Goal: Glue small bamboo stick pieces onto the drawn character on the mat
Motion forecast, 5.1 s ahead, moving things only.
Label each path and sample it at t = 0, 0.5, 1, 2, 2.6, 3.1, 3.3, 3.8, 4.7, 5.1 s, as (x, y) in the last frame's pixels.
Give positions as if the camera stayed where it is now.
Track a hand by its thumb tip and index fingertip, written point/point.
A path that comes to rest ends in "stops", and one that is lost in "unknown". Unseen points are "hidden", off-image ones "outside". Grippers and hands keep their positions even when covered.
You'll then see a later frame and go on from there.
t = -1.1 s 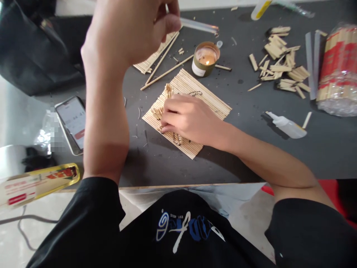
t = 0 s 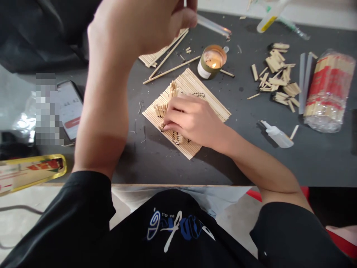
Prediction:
translucent hot glue stick: (212, 25) (211, 20) (209, 27) (203, 48) (203, 50) (203, 48) (203, 48) (202, 45) (206, 48) (206, 50)
short bamboo stick with dark tip: (227, 73) (227, 73) (223, 71) (245, 50) (240, 49) (242, 48) (239, 49) (235, 51) (235, 52) (232, 54)
left hand: (191, 21)/(189, 21) (198, 8)/(190, 14) (190, 17)/(189, 23) (200, 36)/(191, 47) (195, 40)/(191, 48) (195, 39)/(188, 49) (193, 39)/(186, 49) (189, 36)/(177, 55) (188, 41)/(179, 57) (193, 42)/(185, 57)
right hand: (164, 121)/(168, 126) outside (223, 78)/(223, 76) (254, 46)/(252, 46) (251, 45)/(249, 49) (249, 47)/(245, 54) (244, 50)/(242, 56) (238, 53)/(239, 56) (239, 54)/(236, 57) (237, 55)/(235, 59)

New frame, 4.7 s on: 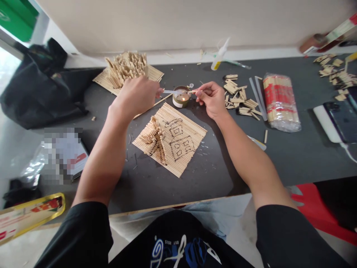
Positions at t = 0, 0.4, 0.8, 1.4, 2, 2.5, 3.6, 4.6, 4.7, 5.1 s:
left hand: (157, 91)/(156, 99) (161, 92)/(160, 98) (159, 90)/(157, 97) (156, 90)/(153, 96) (156, 90)/(153, 95) (157, 91)/(155, 92) (161, 89)/(161, 89) stops

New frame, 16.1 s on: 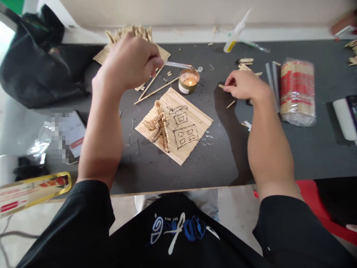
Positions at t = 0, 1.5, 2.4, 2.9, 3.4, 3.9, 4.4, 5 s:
translucent hot glue stick: (178, 65) hidden (178, 57) (178, 56) (178, 58) (181, 70) (179, 77) (178, 77)
short plain bamboo stick: (223, 86) (218, 72) (226, 59) (222, 71) (222, 66) (222, 59) (207, 71) (205, 71)
right hand: (224, 88)/(227, 87) (219, 75)/(215, 74) (224, 59)/(221, 66) (222, 75)/(220, 79) unknown

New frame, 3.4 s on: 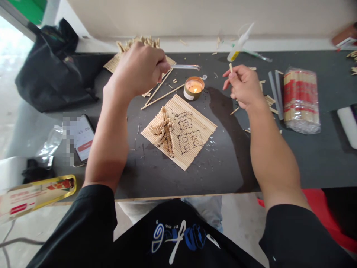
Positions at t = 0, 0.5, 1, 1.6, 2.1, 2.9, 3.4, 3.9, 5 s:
translucent hot glue stick: (185, 67) (187, 77) (184, 84) (184, 84) (184, 85) (184, 85) (185, 79) (185, 81) (184, 84)
short plain bamboo stick: (228, 75) (229, 70) (213, 80) (210, 80) (210, 81) (209, 82) (207, 81) (206, 83) (204, 85)
left hand: (163, 66)/(162, 80) (169, 76)/(167, 83) (176, 81)/(177, 86) (176, 81)/(179, 86) (177, 82)/(180, 85) (173, 81)/(172, 85) (171, 81)/(175, 91) (167, 81)/(167, 89) (170, 82)/(167, 90)

